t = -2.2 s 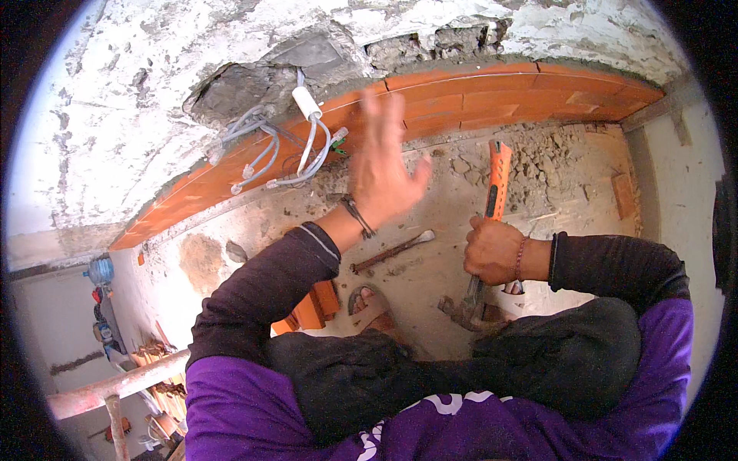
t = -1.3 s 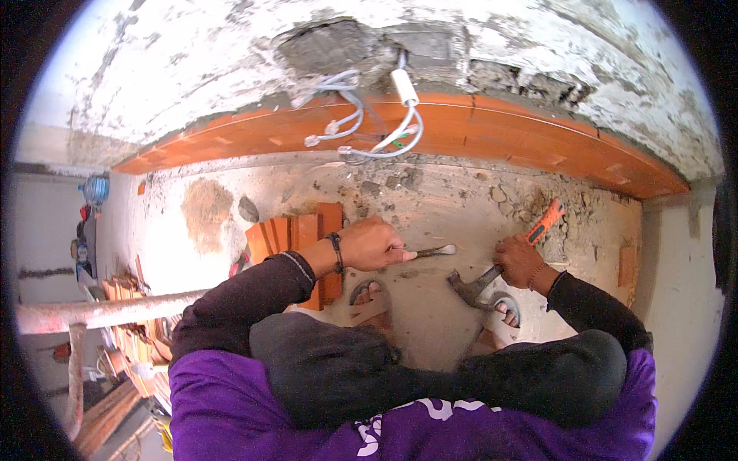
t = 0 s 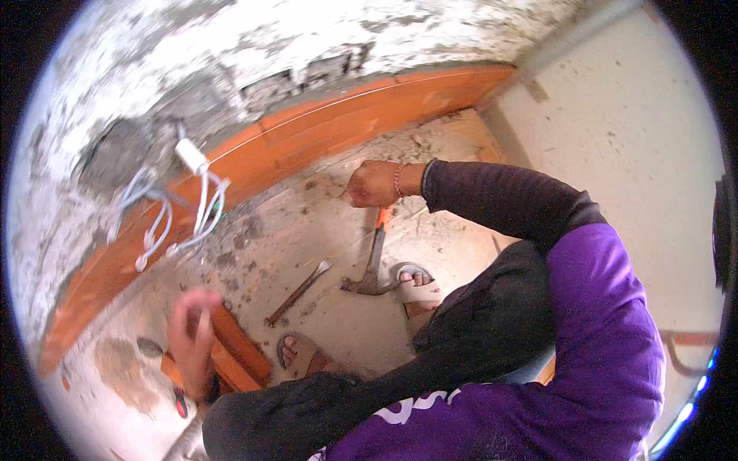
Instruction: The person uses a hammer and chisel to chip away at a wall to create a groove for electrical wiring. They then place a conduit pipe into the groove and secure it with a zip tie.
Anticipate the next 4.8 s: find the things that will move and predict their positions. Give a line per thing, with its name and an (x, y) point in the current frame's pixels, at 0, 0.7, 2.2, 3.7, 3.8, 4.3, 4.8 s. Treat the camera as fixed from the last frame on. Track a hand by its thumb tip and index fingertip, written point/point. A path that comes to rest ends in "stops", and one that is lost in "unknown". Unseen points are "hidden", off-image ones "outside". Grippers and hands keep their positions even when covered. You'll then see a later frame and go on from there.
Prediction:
small orange brick piece: (489, 150) (489, 150) (457, 168) (464, 153) stops
left hand: (212, 315)/(211, 299) (196, 398)/(249, 354) (450, 176)/(439, 173) (519, 55)/(515, 60) (515, 60)/(511, 60) (506, 60)/(500, 61) (496, 69)/(489, 60)
right hand: (359, 203)/(365, 197) (531, 157)/(534, 162) (523, 89)/(514, 88) (539, 76)/(539, 75) (540, 76)/(539, 76) (533, 73)/(531, 75) (532, 71)/(532, 72)

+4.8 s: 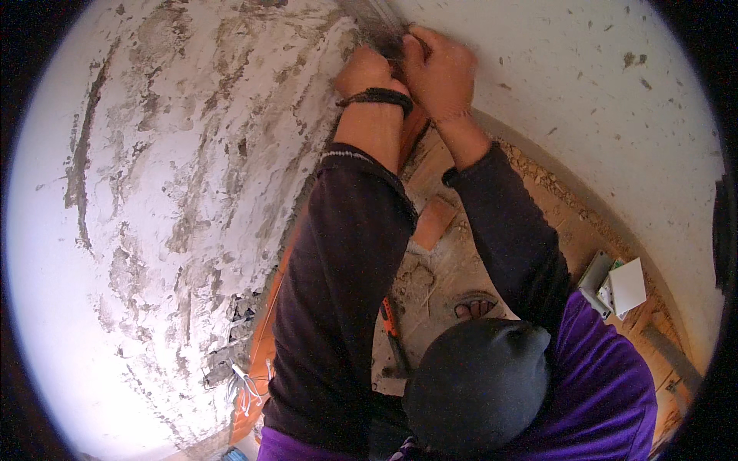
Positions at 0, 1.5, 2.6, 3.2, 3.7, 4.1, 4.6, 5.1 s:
thin white string line: (268, 311) (290, 274) (390, 62) (377, 70) (375, 69) (372, 70) (367, 74) (373, 70)
left hand: (388, 71)/(374, 64) (437, 97)/(418, 85) (377, 78)/(370, 80) (347, 91)/(340, 92) (349, 92)/(341, 95) (348, 87)/(343, 92) (341, 102)/(335, 105) (335, 93)/(330, 96)
right hand: (407, 38)/(414, 31) (461, 115)/(459, 109) (454, 109)/(457, 106) (441, 85)/(438, 78) (436, 77)/(434, 75) (432, 82)/(430, 87) (428, 72)/(424, 73) (435, 80)/(429, 72)

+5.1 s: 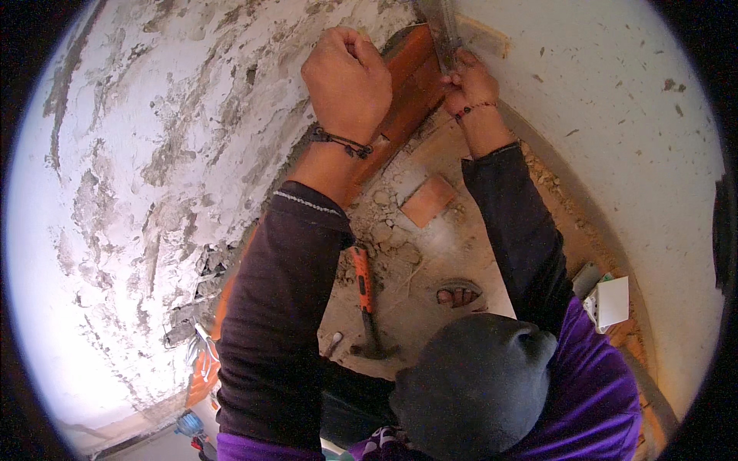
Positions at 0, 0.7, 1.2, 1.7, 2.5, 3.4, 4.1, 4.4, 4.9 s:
thin white string line: (401, 33) (382, 46) (378, 52) (373, 62) (384, 62) (360, 67) (347, 97) (353, 138) (471, 239)
left hand: (364, 41)/(358, 43) (327, 38)/(320, 42) (326, 64)/(322, 66) (321, 99)/(318, 102) (339, 75)/(337, 79) (324, 90)/(322, 97) (322, 131)/(317, 140) (325, 151)/(321, 159) (418, 253)/(408, 245)
right hand: (458, 60)/(452, 51) (466, 46)/(465, 50) (468, 48)/(468, 52) (454, 51)/(451, 49) (445, 62)/(442, 60) (398, 19)/(400, 31) (378, 28)/(383, 38) (360, 63)/(363, 67) (512, 198)/(514, 208)

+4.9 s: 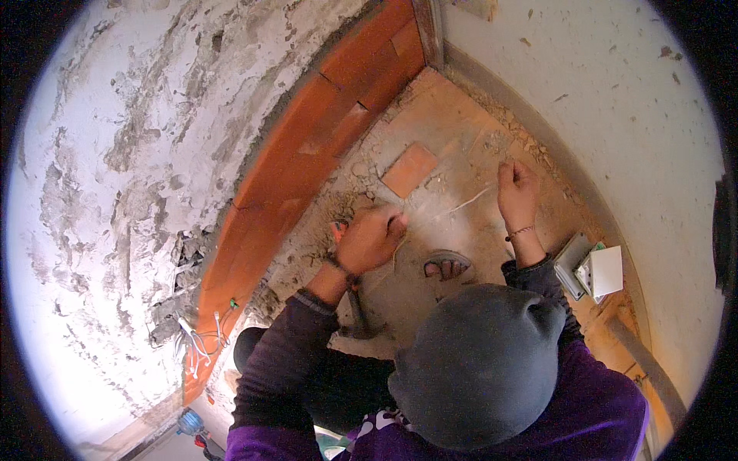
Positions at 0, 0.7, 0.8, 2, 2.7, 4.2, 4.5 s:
small orange brick piece: (408, 169) (394, 114) (397, 92) outside outside stops
thin white string line: (459, 207) (508, 177) (509, 177) (487, 167) (443, 118) outside outside
left hand: (405, 224)/(393, 216) (392, 134)/(379, 121) (384, 116)/(371, 103) outside (440, 71)/(425, 78) outside/(329, 11) outside/(370, 11)
right hand: (501, 165)/(503, 176) (488, 188)/(488, 192) (488, 189)/(487, 192) (479, 182)/(475, 185) (449, 137)/(447, 133) outside outside

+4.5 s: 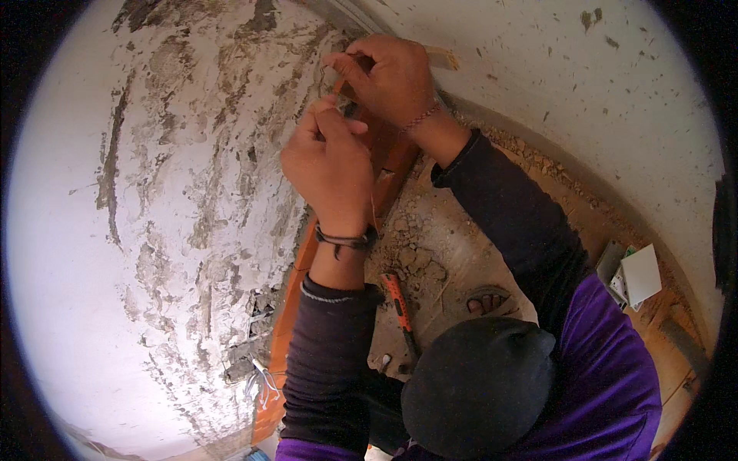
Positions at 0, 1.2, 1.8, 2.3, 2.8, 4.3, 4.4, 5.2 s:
small orange brick piece: (348, 78) (371, 68) (365, 66) (363, 63) (361, 59) (360, 75) stops
thin white string line: (324, 84) (361, 168) (358, 169) (361, 166) (382, 41) (330, 249) (330, 261) (283, 333)
left hand: (323, 100)/(344, 116) (343, 56)/(343, 51) (341, 59)/(338, 53) (365, 50)/(345, 48) (359, 46)/(340, 53) (325, 310)/(320, 303) (327, 334)/(316, 326) (283, 396)/(285, 396)
right hand: (327, 65)/(352, 64) (408, 79)/(414, 82) (388, 33)/(389, 40) (384, 32)/(388, 36) (390, 33)/(390, 41) (524, 80)/(533, 90) (520, 80)/(523, 88) (502, 93)/(513, 102)

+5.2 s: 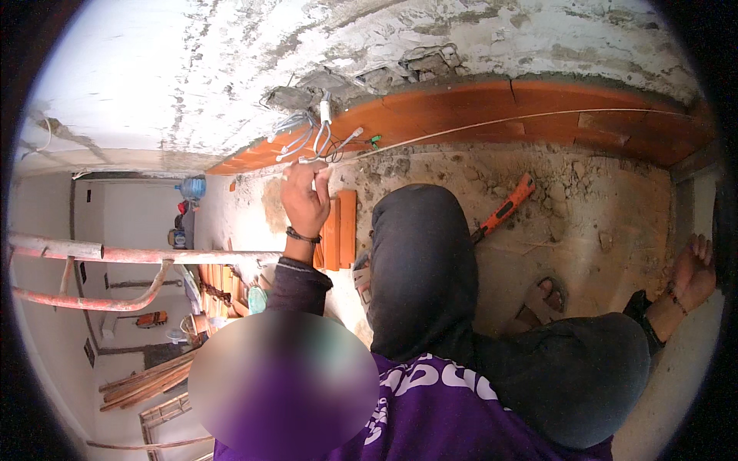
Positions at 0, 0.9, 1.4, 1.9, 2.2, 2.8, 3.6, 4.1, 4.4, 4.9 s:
thin white string line: (473, 126) (323, 85) (411, 64) (411, 64) (411, 64) (411, 64) hidden hidden hidden hidden
grey cable bundle with white connector: (324, 124) (324, 124) (329, 122) (341, 123) (329, 114) (320, 119) hidden hidden hidden hidden
left hand: (322, 168)/(322, 170) (280, 109)/(269, 118) (335, 124)/(297, 129) (353, 135)/(328, 137) (340, 142)/(322, 112) (340, 135)/(311, 117) (671, 100)/(661, 83) (674, 89)/(664, 81) unknown
right hand: (708, 248)/(705, 261) (707, 261)/(705, 271) (706, 263)/(702, 277) (702, 267)/(698, 276) (701, 262)/(697, 269) (699, 260)/(694, 265) (698, 256)/(694, 254) (686, 242)/(683, 242) (694, 234)/(687, 238) (702, 249)/(697, 254)

